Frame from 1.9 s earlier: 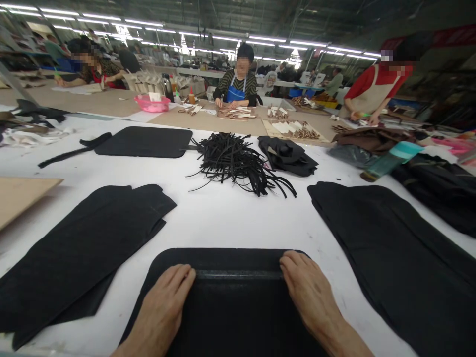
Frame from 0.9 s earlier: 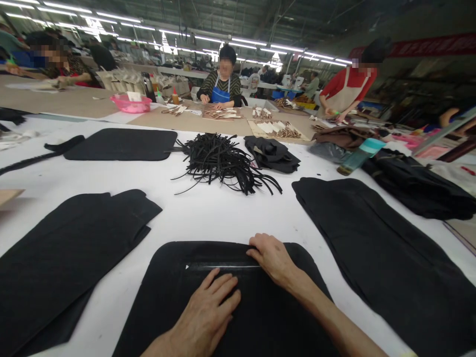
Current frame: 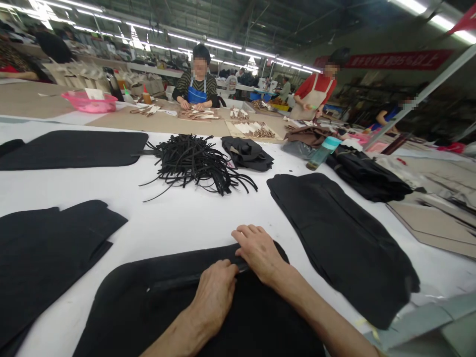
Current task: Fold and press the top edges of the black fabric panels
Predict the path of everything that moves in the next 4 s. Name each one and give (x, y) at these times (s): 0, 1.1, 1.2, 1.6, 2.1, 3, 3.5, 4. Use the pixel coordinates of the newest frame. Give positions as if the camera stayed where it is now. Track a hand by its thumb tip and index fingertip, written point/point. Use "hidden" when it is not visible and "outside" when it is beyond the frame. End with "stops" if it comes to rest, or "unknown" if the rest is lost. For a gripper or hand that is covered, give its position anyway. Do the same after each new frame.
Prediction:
black fabric panel with slit: (201, 312) (204, 317) stops
left hand: (230, 279)/(239, 279) (169, 296)/(186, 293) (173, 293)/(186, 294) (177, 292)/(186, 299) (176, 313)/(194, 301) (147, 325)/(178, 304) (116, 335)/(151, 313) (114, 333)/(146, 309)
right hand: (241, 246)/(235, 241) (223, 287)/(215, 291) (215, 287)/(206, 291) (208, 288)/(202, 293) (205, 304)/(196, 297) (232, 296)/(222, 292) (266, 290)/(253, 284) (269, 292)/(252, 277)

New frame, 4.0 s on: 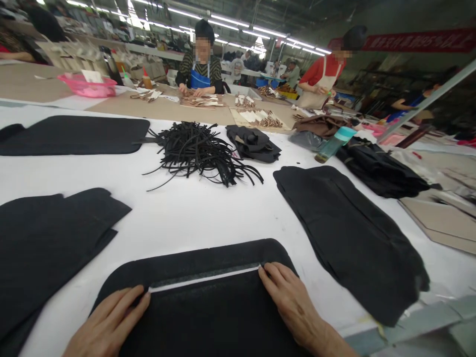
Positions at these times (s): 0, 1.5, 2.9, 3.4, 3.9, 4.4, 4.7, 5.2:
left hand: (122, 319)/(152, 297) (141, 297)/(162, 284) (151, 283)/(161, 280) (156, 280)/(161, 284) (155, 274)/(160, 280) (156, 280)/(168, 279) (160, 295)/(174, 283) (173, 297)/(202, 270)
right hand: (275, 286)/(258, 270) (185, 289)/(180, 296) (230, 268)/(222, 270) (241, 262)/(240, 271) (241, 257)/(240, 267) stops

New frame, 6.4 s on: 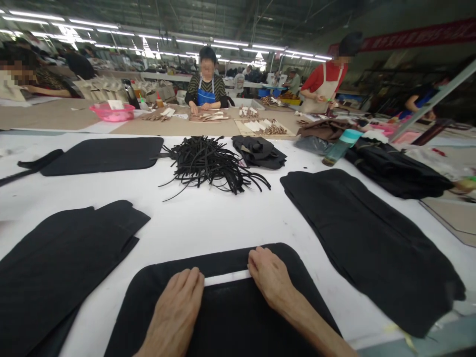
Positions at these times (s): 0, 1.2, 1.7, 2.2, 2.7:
black fabric panel with slit: (222, 308) (223, 299) (223, 296) stops
left hand: (184, 295)/(204, 276) (234, 284)/(245, 267) (237, 288)/(247, 268) (248, 283)/(258, 264) (252, 280)/(264, 261)
right hand: (254, 260)/(252, 269) (264, 265)/(262, 264) (269, 264)/(266, 266) (269, 264)/(272, 258) (278, 257)/(277, 258)

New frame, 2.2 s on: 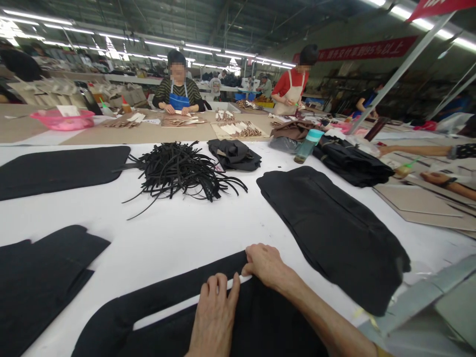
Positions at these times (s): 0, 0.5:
right hand: (247, 272)/(250, 265) (255, 262)/(254, 264)

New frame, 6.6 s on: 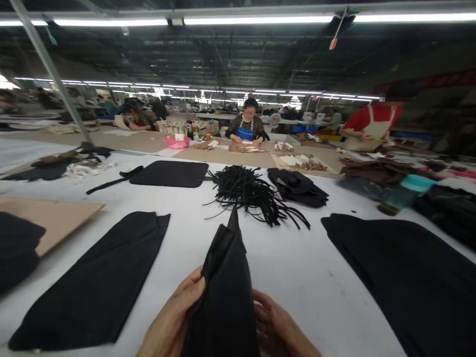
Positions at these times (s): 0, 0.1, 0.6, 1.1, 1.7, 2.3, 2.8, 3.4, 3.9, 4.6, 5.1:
black fabric panel with slit: (225, 297) (232, 299) (214, 312) (242, 304) (236, 323) (229, 337) (232, 335) (233, 336) (197, 322) (202, 328) (207, 330)
left hand: (210, 280)/(216, 261) (208, 281)/(214, 262) (194, 294)/(205, 288) (213, 293)/(223, 284) (261, 330)/(255, 301) (259, 322)/(261, 313) (260, 321)/(265, 310) (260, 308)/(259, 288) (234, 343)/(238, 304) (234, 348)/(249, 350) unknown
right hand: (272, 307)/(245, 294) (274, 306)/(247, 293) (262, 309)/(238, 323) (284, 311)/(261, 304) (259, 349)/(259, 282) (259, 335)/(249, 286) (262, 323)/(256, 290) (242, 351)/(253, 267) (250, 329)/(248, 260) (283, 308)/(279, 312) (268, 323)/(272, 346)

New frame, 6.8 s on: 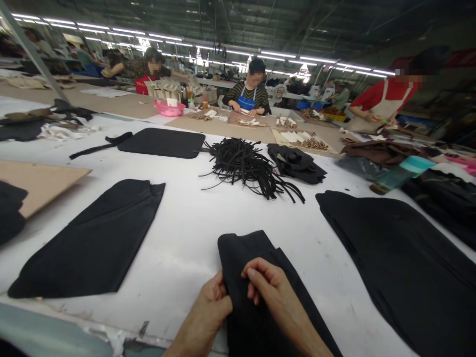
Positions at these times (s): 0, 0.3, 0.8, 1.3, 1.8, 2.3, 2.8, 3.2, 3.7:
black fabric panel with slit: (268, 302) (266, 295) (263, 293) (242, 289) (253, 295) (254, 291) (250, 291) (252, 288) (243, 287)
left hand: (251, 295)/(252, 280) (238, 266)/(240, 273) (238, 272)/(233, 289) (220, 268)/(225, 271) (245, 265)/(244, 282) (214, 253)/(212, 268) (180, 250)/(181, 254) (197, 234)/(195, 233) (181, 240)/(176, 236)
right hand: (247, 268)/(243, 278) (234, 279)/(234, 286) (235, 270)/(238, 283) (267, 256)/(273, 273) (256, 279)/(256, 278) (300, 252)/(295, 267) (337, 256)/(333, 266) (322, 256)/(327, 270) (324, 280)/(322, 276)

